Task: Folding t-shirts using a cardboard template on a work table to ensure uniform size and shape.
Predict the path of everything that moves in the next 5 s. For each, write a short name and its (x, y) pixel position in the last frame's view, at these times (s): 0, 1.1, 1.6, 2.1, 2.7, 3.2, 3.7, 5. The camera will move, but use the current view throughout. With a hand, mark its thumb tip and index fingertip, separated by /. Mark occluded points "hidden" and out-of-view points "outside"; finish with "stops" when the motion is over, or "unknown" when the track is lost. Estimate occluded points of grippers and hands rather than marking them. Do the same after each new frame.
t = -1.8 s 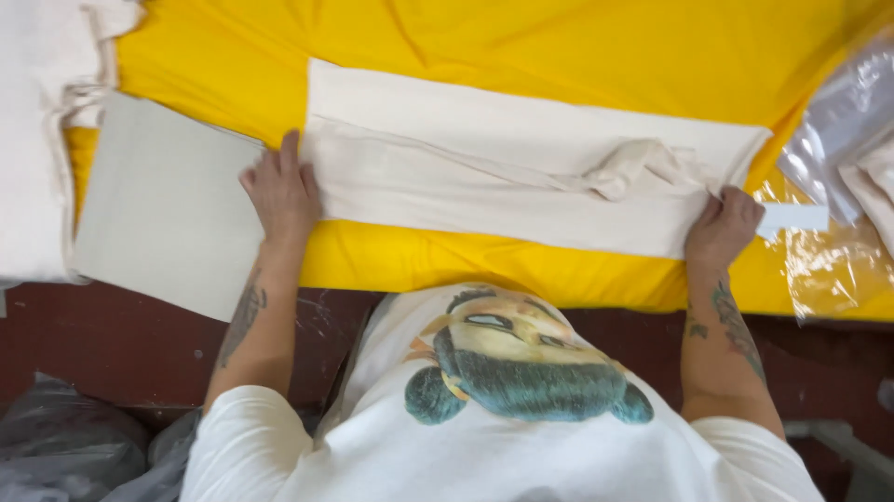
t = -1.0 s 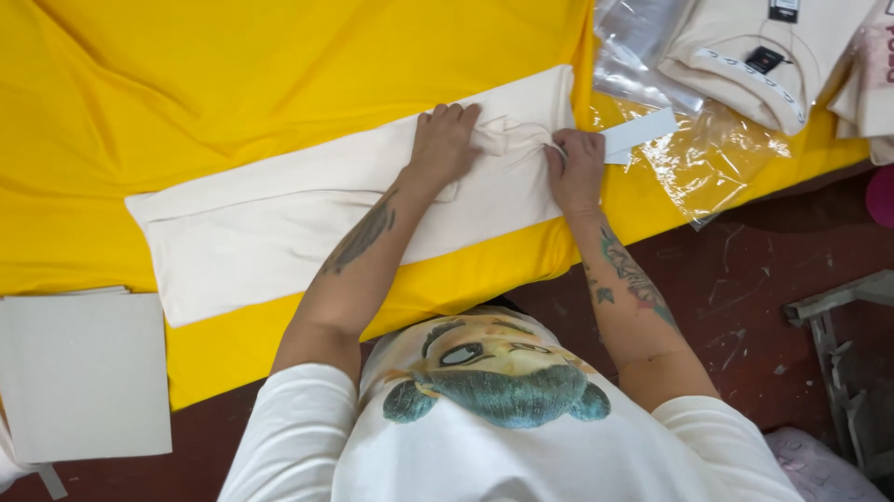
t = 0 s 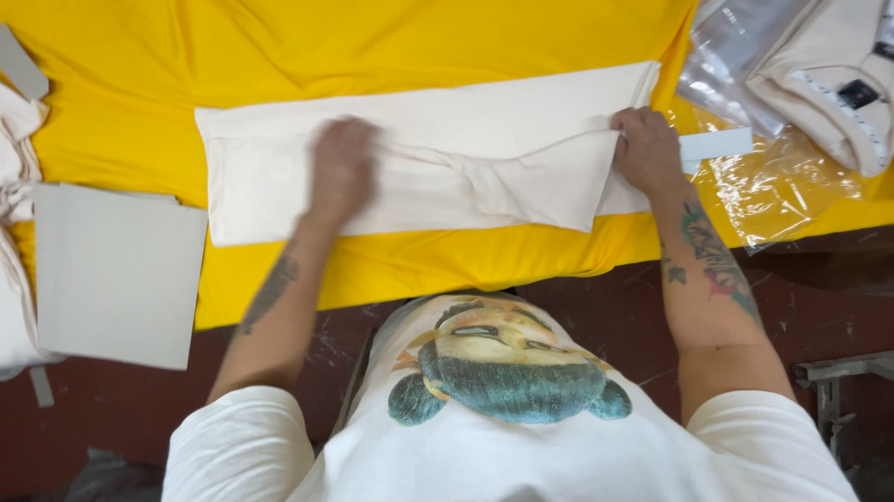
cream FUBU t-shirt with hang tags: (426, 162) (429, 155) (438, 159) (415, 167) (429, 153) (437, 157) (436, 146) (402, 153)
left hand: (363, 156)/(370, 129) (518, 183)/(524, 156) (562, 158)/(558, 152) (586, 128)/(582, 121) (599, 103)/(594, 105) (591, 112)/(593, 108) (593, 112)/(595, 108) (238, 186)/(230, 160)
right hand: (619, 134)/(616, 126) (616, 100)/(616, 114) (612, 99)/(616, 111) (615, 106)/(612, 113) (607, 124)/(615, 125) (629, 128)/(639, 114) (645, 187)/(650, 192) (424, 212)/(428, 173)

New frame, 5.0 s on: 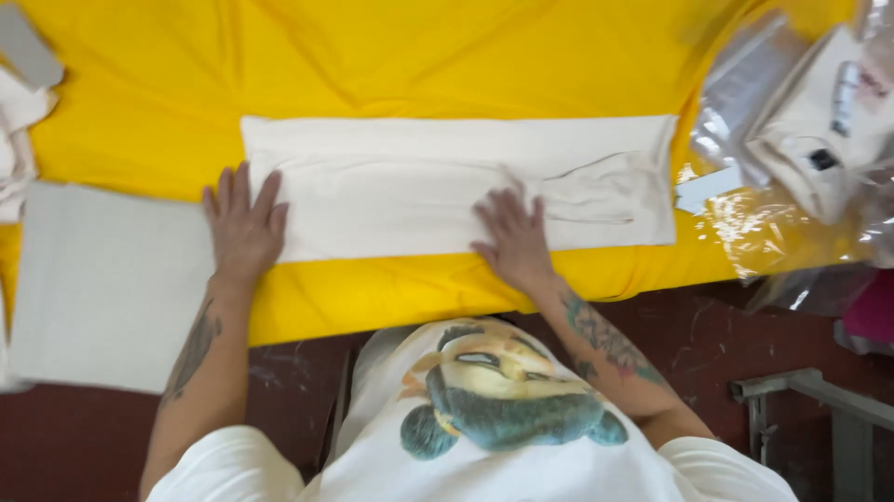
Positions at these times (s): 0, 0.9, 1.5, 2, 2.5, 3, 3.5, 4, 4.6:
cream FUBU t-shirt with hang tags: (458, 187) (482, 188) (641, 176) (673, 166) (637, 167) (650, 178) (640, 175) (655, 174) (632, 177)
left hand: (283, 206)/(276, 178) (297, 179)/(301, 141) (818, 145)/(783, 123) (692, 194)/(701, 174) (590, 213)/(592, 185) (589, 205)/(593, 176) (611, 224)/(606, 186) (572, 243)/(575, 241) (579, 251)/(586, 240)
right hand: (475, 243)/(481, 207) (515, 277)/(534, 240) (574, 286)/(570, 273) (628, 262)/(630, 247) (730, 207)/(747, 207) (767, 194)/(762, 196) (744, 191)/(744, 196) (771, 182)/(776, 185) (736, 188)/(736, 199)

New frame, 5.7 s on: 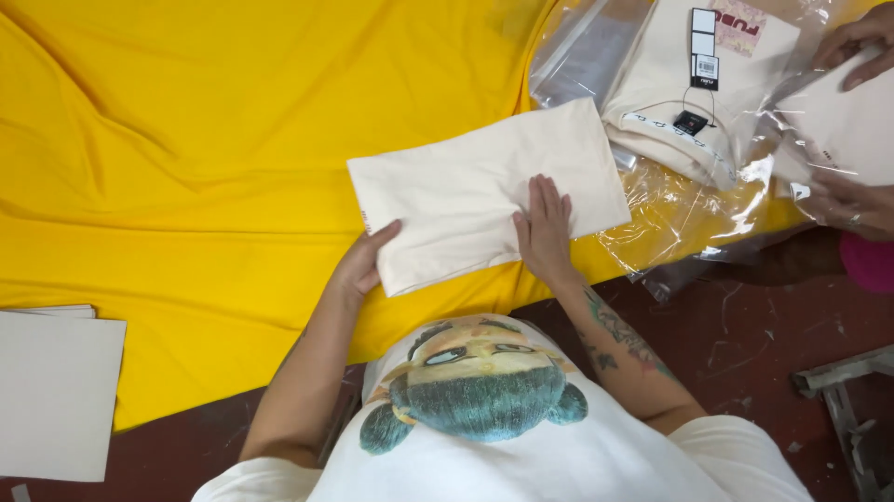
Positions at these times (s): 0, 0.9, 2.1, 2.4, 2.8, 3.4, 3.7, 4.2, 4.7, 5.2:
cream FUBU t-shirt with hang tags: (486, 195) (383, 222) (372, 229) (370, 224) (355, 242) (331, 232) (338, 215) (339, 216) (332, 215) (333, 205)
left hand: (400, 216)/(394, 204) (260, 294)/(252, 282) (350, 239)/(375, 206) (351, 202)/(342, 192) (362, 183)/(371, 182) (343, 183)/(345, 177) (378, 232)/(371, 226) (396, 268)/(400, 261) (399, 270)/(390, 270) (351, 238)/(364, 240)
right hand: (518, 209)/(532, 177) (494, 198)/(522, 196) (484, 199)/(498, 201) (460, 201)/(477, 188) (399, 215)/(387, 196) (381, 210)/(357, 201) (381, 216)/(360, 207) (386, 212)/(364, 207) (398, 223)/(364, 209) (387, 225)/(357, 214)

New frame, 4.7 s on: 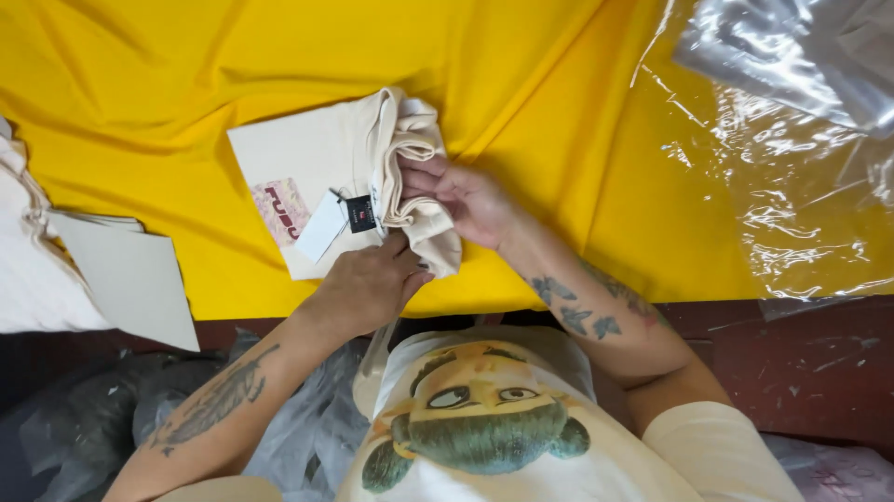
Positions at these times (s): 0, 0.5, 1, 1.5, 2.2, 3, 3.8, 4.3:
cream FUBU t-shirt with hang tags: (342, 184) (337, 179) (338, 185) (321, 192) (313, 187) (300, 184) (324, 189) (328, 194)
left hand: (426, 274)/(419, 260) (356, 246)/(375, 246) (325, 151)/(340, 148) (347, 65)/(349, 68) (387, 76)/(386, 81) (420, 263)/(419, 245) (387, 96)/(398, 91) (370, 81)/(386, 65)
right hand: (434, 191)/(393, 157) (418, 197)/(381, 170) (369, 190)/(358, 145) (357, 198)/(339, 139) (346, 205)/(316, 159) (340, 209)/(321, 174) (374, 203)/(352, 172) (369, 213)/(346, 166)

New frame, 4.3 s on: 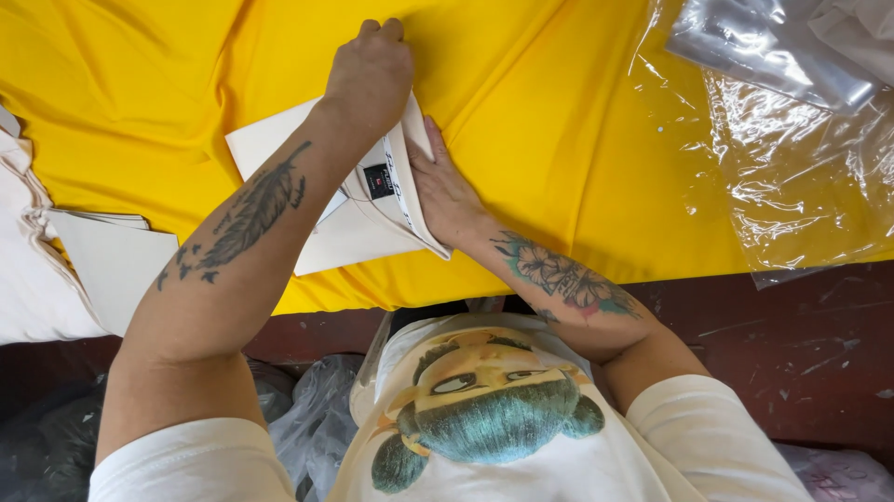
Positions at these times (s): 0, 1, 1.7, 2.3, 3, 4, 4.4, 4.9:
cream FUBU t-shirt with hang tags: (342, 181) (326, 164) (321, 180) (351, 192) (344, 182) (404, 159) (384, 159) (378, 155)
left hand: (383, 78)/(397, 63) (412, 163)/(422, 163) (446, 253)/(454, 245) (413, 38)/(416, 43) (349, 12)/(369, 4) (300, 178)/(306, 167) (302, 171)/(309, 167) (312, 185)/(298, 184)
right hand: (381, 198)/(362, 152) (427, 213)/(427, 202) (373, 178)/(347, 149) (391, 172)/(371, 134) (403, 162)/(396, 127) (339, 151)/(335, 135) (326, 174)/(357, 160) (320, 171)/(331, 140)

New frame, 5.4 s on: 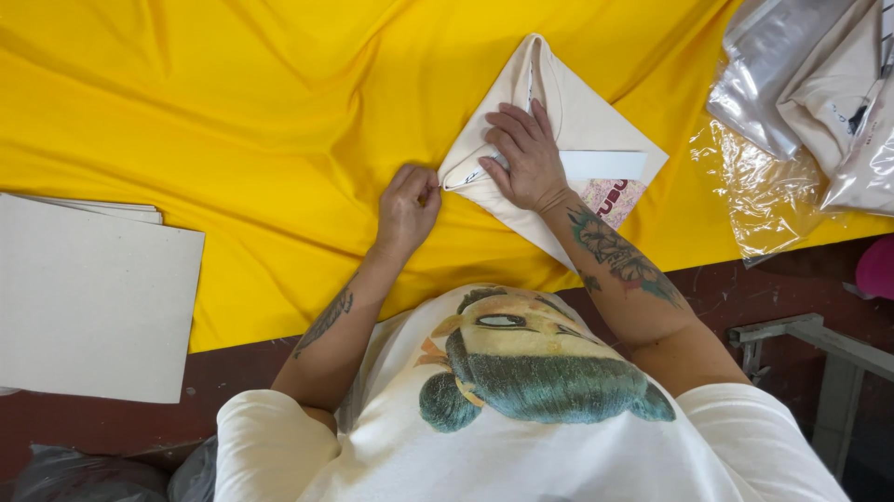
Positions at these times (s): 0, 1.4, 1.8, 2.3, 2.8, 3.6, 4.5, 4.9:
cream FUBU t-shirt with hang tags: (555, 153) (568, 160) (558, 154) (595, 162) (620, 118) (543, 173) (527, 176) (518, 179)
left hand: (431, 185)/(433, 184) (549, 45)/(532, 48) (511, 77)/(493, 75) (514, 175)/(507, 139) (519, 137)/(526, 101) (422, 202)/(425, 187) (435, 252)/(442, 253) (430, 253)/(442, 235)
right hand: (476, 160)/(486, 137) (558, 242)/(590, 201) (643, 229)/(653, 204) (654, 216)/(676, 177) (672, 193)/(684, 144) (638, 209)/(647, 180) (464, 79)/(474, 81) (439, 80)/(447, 75)

